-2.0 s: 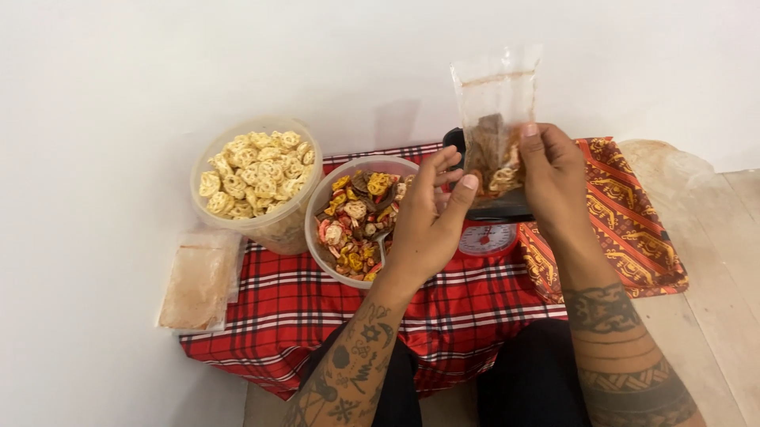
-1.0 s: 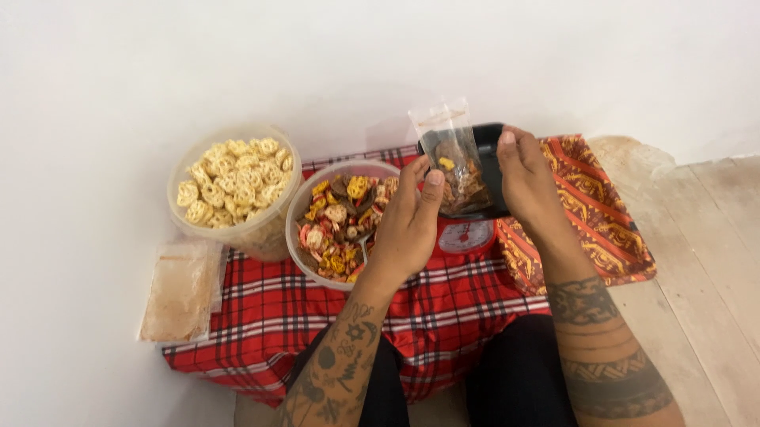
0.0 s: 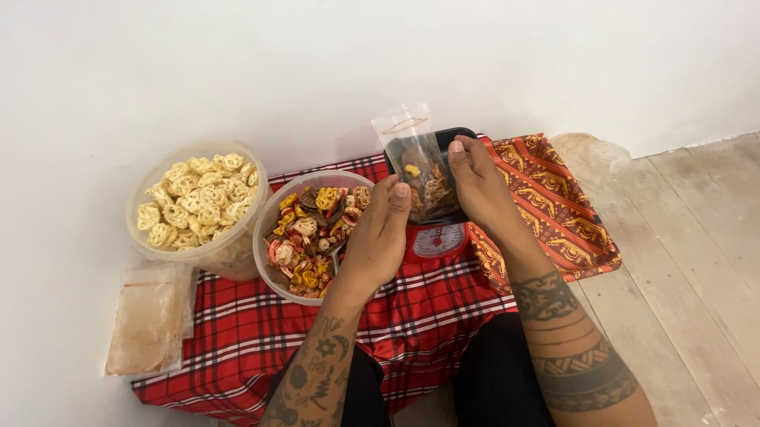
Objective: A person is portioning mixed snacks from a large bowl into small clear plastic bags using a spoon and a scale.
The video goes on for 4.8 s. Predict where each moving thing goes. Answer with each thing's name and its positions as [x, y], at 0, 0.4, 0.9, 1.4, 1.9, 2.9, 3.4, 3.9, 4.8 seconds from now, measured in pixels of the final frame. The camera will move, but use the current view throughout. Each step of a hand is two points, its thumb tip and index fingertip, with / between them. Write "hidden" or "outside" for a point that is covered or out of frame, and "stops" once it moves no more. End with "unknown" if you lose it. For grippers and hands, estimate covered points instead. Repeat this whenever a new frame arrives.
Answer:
small clear zip bag of mixed snacks: [414, 164] [414, 164] [414, 164] [420, 149] [284, 209] [289, 232] [292, 236] [296, 234] [316, 246]
metal spoon: [335, 260] [335, 260] [335, 260] [335, 260] [335, 260] [338, 220] [349, 217] [353, 214] [381, 187]
left hand: [402, 183]/[396, 174] [401, 182]/[394, 176] [399, 183]/[390, 175] [431, 205]/[404, 178] [323, 197]/[292, 161] [316, 240]/[285, 207] [326, 252]/[289, 217] [326, 251]/[292, 219] [342, 263]/[307, 221]
right hand: [455, 139]/[455, 138] [445, 145]/[446, 143] [439, 150]/[444, 146] [425, 176]/[430, 162] [327, 260]/[325, 218] [357, 213]/[354, 210] [367, 195]/[369, 209] [377, 187]/[374, 198] [418, 153]/[401, 166]

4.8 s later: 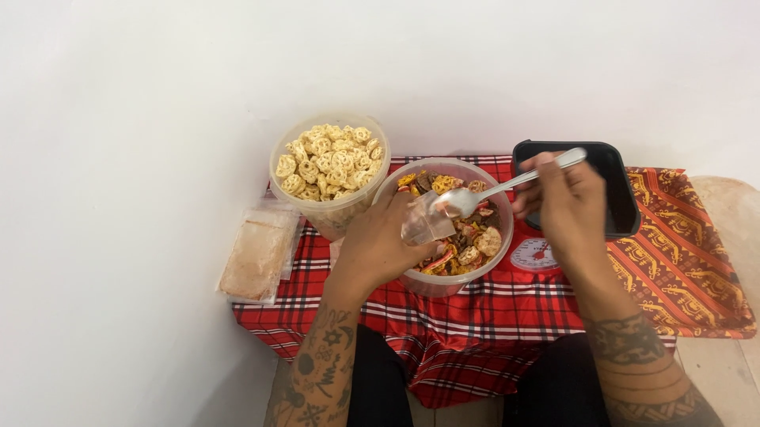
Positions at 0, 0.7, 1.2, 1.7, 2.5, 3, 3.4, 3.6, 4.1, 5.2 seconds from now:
small clear zip bag of mixed snacks: [422, 225] [423, 224] [405, 261] [406, 256] [411, 267] [409, 267] [406, 266] [413, 249] [428, 216] [435, 208]
metal spoon: [511, 184] [465, 212] [467, 216] [469, 215] [467, 215] [456, 221] [454, 222] [471, 205] [506, 179] [481, 200]
left hand: [441, 248]/[412, 199] [448, 249]/[425, 200] [433, 246]/[448, 236] [432, 223]/[452, 224] [441, 239]/[457, 239] [414, 203]/[462, 221] [411, 204]/[461, 225] [417, 254]/[462, 217] [429, 262]/[417, 191] [437, 242]/[433, 188]
right hand: [552, 158]/[526, 167] [466, 214]/[455, 208] [492, 202]/[481, 205] [493, 200]/[483, 205] [495, 201]/[484, 207] [484, 195]/[469, 203] [482, 195]/[470, 198] [501, 180]/[489, 186] [543, 174]/[536, 170] [502, 198]/[491, 197]

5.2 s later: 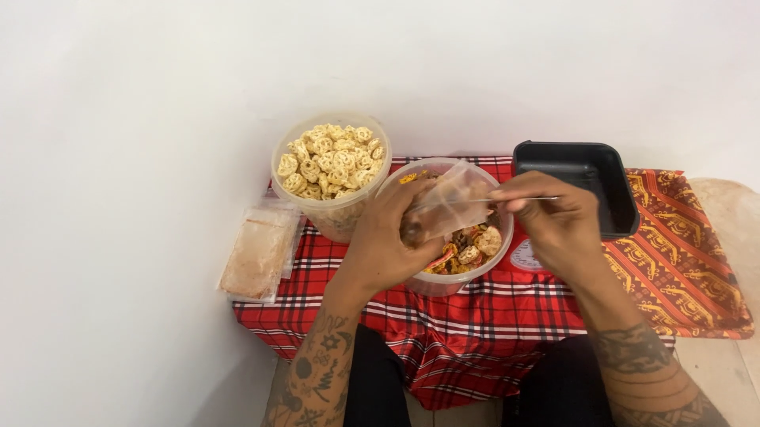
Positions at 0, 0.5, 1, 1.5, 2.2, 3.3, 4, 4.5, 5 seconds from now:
small clear zip bag of mixed snacks: [439, 208] [425, 207] [435, 215] [417, 245] [414, 265] [413, 259] [413, 264] [409, 260] [374, 222]
metal spoon: [484, 200] [480, 198] [483, 207] [488, 192] [468, 219] [472, 207] [480, 202] [488, 191] [481, 197]
left hand: [440, 242]/[437, 187] [426, 234]/[414, 183] [437, 254]/[427, 196] [440, 252]/[448, 218] [434, 256]/[454, 238] [436, 231]/[455, 234] [431, 239]/[454, 225] [437, 251]/[446, 225] [408, 224]/[378, 184]
right hand: [506, 198]/[495, 197] [516, 185]/[502, 186] [505, 198]/[493, 201] [538, 163]/[521, 176] [492, 194]/[481, 204] [514, 184]/[497, 190] [540, 167]/[523, 175] [562, 156]/[538, 165] [500, 179]/[496, 190]

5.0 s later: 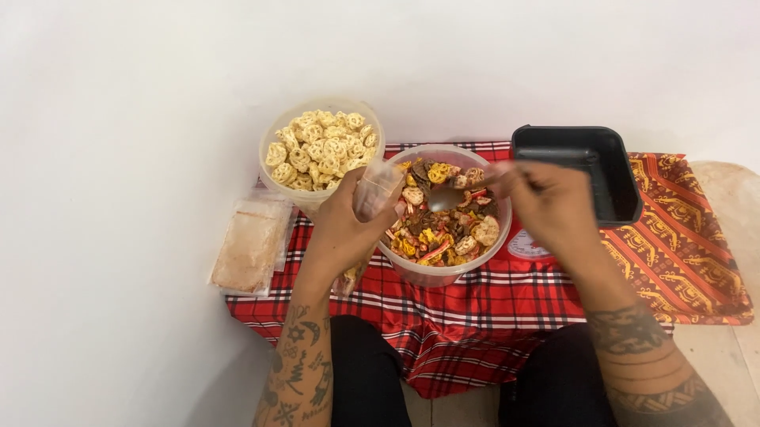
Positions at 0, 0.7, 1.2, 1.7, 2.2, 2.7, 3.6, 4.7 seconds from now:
small clear zip bag of mixed snacks: [368, 213] [372, 203] [371, 206] [376, 203] [380, 205] [388, 205] stops
metal spoon: [477, 186] [471, 175] [466, 202] [442, 232] [493, 180] [472, 198] [475, 189] [469, 202]
left hand: [402, 215]/[372, 174] [391, 215]/[368, 168] [401, 213]/[373, 174] [413, 208]/[373, 173] [411, 217]/[383, 175] [412, 222]/[384, 177] [414, 226]/[389, 180] [412, 230]/[391, 183]
right hand: [496, 167]/[493, 180] [484, 175]/[475, 170] [480, 203]/[470, 201] [445, 231]/[444, 228] [503, 171]/[500, 176] [484, 186]/[480, 197] [490, 173]/[478, 188] [481, 185]/[473, 200]

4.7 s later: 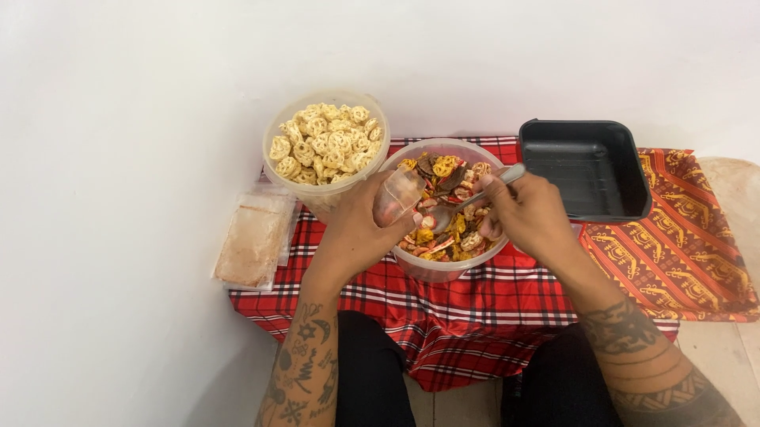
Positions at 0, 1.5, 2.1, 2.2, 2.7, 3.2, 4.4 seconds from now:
small clear zip bag of mixed snacks: [395, 203] [409, 252] [401, 252] [404, 252] [404, 258] [412, 261] [405, 254]
metal spoon: [473, 198] [466, 211] [457, 216] [473, 208] [475, 209] [461, 221] [490, 191]
left hand: [415, 226]/[395, 179] [438, 255]/[446, 212] [435, 255]/[447, 215] [433, 258]/[446, 216] [434, 248]/[452, 214] [434, 247]/[455, 236] [420, 246]/[431, 211]
right hand: [485, 181]/[477, 196] [498, 187]/[469, 201] [479, 206]/[462, 210] [503, 195]/[485, 197] [510, 197]/[487, 200] [487, 210]/[470, 213] [537, 174]/[509, 182]

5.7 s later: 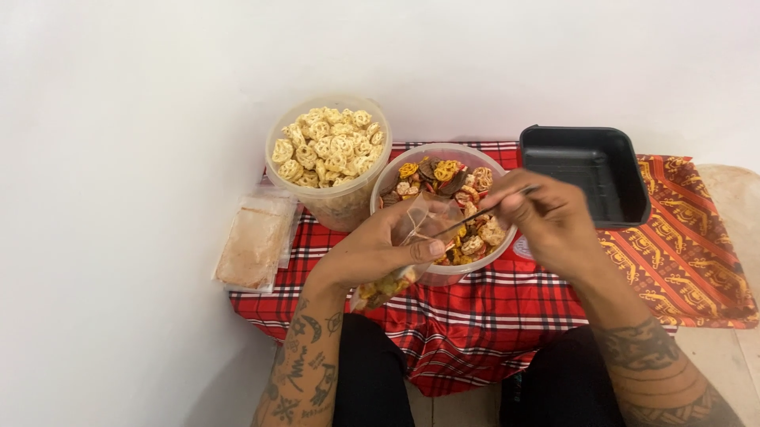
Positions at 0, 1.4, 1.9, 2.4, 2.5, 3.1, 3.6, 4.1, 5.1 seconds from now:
small clear zip bag of mixed snacks: [407, 253] [360, 193] [385, 195] [388, 196] [391, 196] [391, 198] [390, 198] [395, 198] [398, 201]
metal spoon: [473, 216] [452, 210] [471, 206] [444, 231] [446, 224] [503, 176] [508, 164] [479, 188] [495, 182]
left hand: [441, 249]/[447, 210] [394, 188]/[367, 147] [411, 210]/[395, 164] [414, 211]/[398, 168] [416, 213]/[400, 170] [419, 214]/[404, 174] [421, 214]/[401, 179] [420, 212]/[398, 178] [421, 224]/[403, 184]
right hand: [508, 197]/[487, 206] [466, 196]/[459, 197] [479, 201]/[486, 198] [453, 227]/[450, 223] [454, 220]/[449, 217] [525, 156]/[514, 168] [545, 151]/[524, 157] [497, 182]/[486, 182] [525, 158]/[503, 168]

